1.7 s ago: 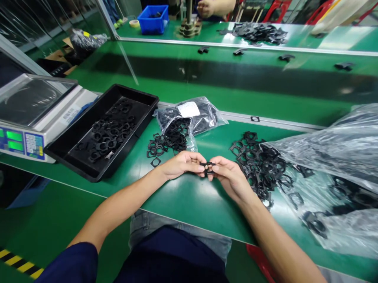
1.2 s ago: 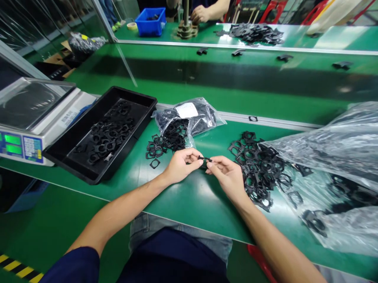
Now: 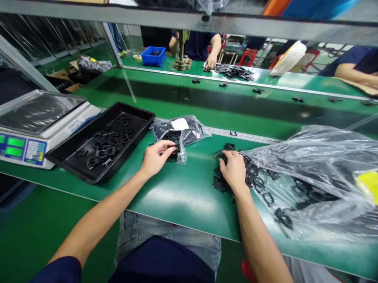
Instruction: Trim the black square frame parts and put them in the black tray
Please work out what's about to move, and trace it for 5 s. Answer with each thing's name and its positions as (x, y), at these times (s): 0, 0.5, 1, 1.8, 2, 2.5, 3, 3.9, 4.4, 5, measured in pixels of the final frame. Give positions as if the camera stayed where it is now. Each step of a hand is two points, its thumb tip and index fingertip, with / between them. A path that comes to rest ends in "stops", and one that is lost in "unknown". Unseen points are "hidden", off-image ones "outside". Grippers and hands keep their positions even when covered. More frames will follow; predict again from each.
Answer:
black square frame part: (175, 147) (110, 144) hidden hidden hidden hidden hidden hidden hidden hidden
black square frame part: hidden (210, 154) (201, 159) (198, 162) (194, 165) (195, 168) (198, 161) (197, 162) (193, 165) (193, 165)
thin black square ring: (150, 166) (150, 166) (156, 162) (193, 164) (191, 163) (193, 165) (197, 159) hidden hidden hidden
left hand: (173, 147)/(174, 144) (109, 142)/(113, 140) (155, 167)/(155, 170) (189, 167)/(195, 171) (197, 167)/(196, 169) (195, 167)/(186, 174) (191, 159)/(191, 157) (193, 160)/(194, 161) stops
right hand: (221, 156)/(218, 151) (209, 153)/(210, 155) (202, 157)/(202, 160) (199, 159)/(198, 162) (197, 164)/(193, 161) (196, 165)/(194, 163) (201, 158)/(203, 160) (196, 159)/(199, 160) (195, 162)/(194, 165) (194, 162)/(194, 165)

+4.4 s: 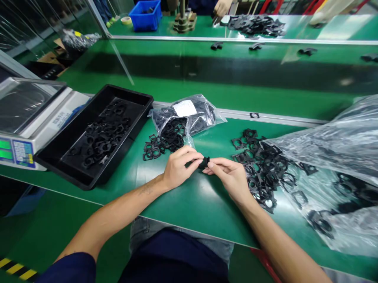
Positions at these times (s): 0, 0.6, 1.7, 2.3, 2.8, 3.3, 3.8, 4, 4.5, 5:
black square frame part: (204, 164) (204, 164) (207, 163) (208, 161) (207, 165) (209, 162) (208, 159) (210, 159) (208, 167) (204, 174)
left hand: (202, 158)/(204, 159) (200, 159)/(204, 161) (204, 157)/(201, 159) (201, 160)/(205, 160) (204, 161)/(200, 163) (207, 158)/(204, 161) (208, 157)/(204, 156) (209, 159)/(204, 157) (209, 166)/(206, 164) (204, 180)/(203, 174)
right hand: (207, 162)/(206, 163) (206, 162)/(205, 163) (210, 161)/(210, 168) (213, 157)/(212, 164) (211, 164)/(211, 166) (210, 162)/(212, 165) (209, 162)/(211, 161) (209, 161)/(212, 161) (210, 164)/(217, 167) (204, 170)/(213, 170)

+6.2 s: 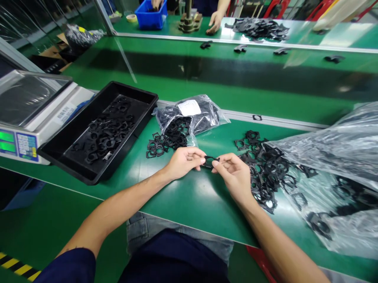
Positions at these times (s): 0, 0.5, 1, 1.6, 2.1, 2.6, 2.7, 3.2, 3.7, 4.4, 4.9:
left hand: (209, 160)/(205, 158) (211, 162)/(207, 156) (208, 163)/(208, 157) (213, 166)/(208, 161) (210, 160)/(205, 156) (209, 159)/(205, 156) (209, 160)/(206, 156) (208, 168)/(207, 164) (209, 169)/(204, 168) (209, 164)/(208, 160) (208, 160)/(203, 157)
right hand: (211, 160)/(218, 162) (213, 158)/(218, 160) (212, 159)/(214, 159) (210, 160)/(214, 160) (210, 163)/(209, 164) (211, 162)/(209, 167) (211, 163)/(209, 168) (210, 161)/(210, 168) (210, 162)/(210, 170) (213, 159)/(211, 161) (211, 162)/(210, 160)

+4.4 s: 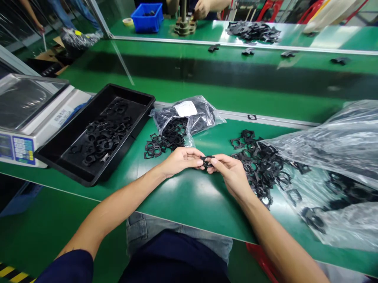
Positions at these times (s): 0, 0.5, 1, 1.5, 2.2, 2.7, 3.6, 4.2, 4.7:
black square frame part: (207, 163) (205, 159) (207, 161) (206, 160) (99, 128) hidden hidden hidden hidden
black square frame part: hidden hidden hidden hidden (224, 150) (218, 152) (206, 159) stops
left hand: (206, 163)/(205, 158) (205, 159)/(200, 156) (202, 160)/(201, 162) (202, 161)/(203, 159) (102, 126)/(101, 124) (167, 152)/(170, 147) (173, 153)/(171, 153) (206, 162)/(206, 159) (205, 157)/(202, 157)
right hand: (209, 158)/(207, 159) (207, 161)/(207, 159) (211, 161)/(212, 162) (208, 162)/(210, 163) (227, 154)/(221, 153) (219, 155)/(213, 146) (208, 159)/(204, 150) (211, 161)/(209, 156) (211, 161)/(212, 159)

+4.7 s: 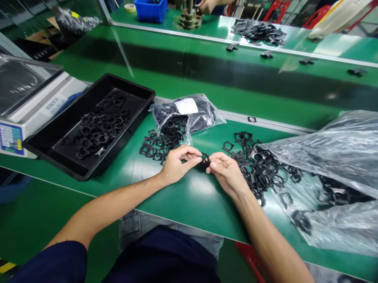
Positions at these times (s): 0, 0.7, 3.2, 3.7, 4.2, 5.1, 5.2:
black square frame part: (204, 160) (205, 164) (207, 149) (207, 149) (208, 153) (206, 161) (206, 161)
left hand: (204, 157)/(200, 156) (203, 159)/(200, 158) (205, 149)/(206, 145) (205, 151)/(205, 143) (206, 153)/(204, 150) (203, 159)/(200, 161) (203, 158)/(200, 159)

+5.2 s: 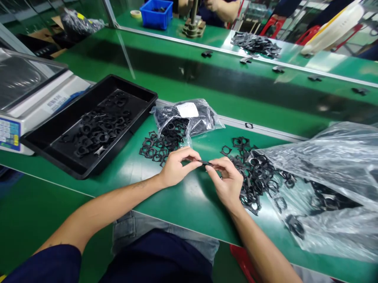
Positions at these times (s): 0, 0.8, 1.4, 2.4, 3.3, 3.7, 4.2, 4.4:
left hand: (202, 160)/(199, 162) (204, 168)/(204, 167) (203, 162)/(201, 161) (204, 169)/(201, 165) (205, 164)/(199, 162) (205, 165)/(200, 161) (204, 170)/(204, 162) (204, 164)/(198, 160)

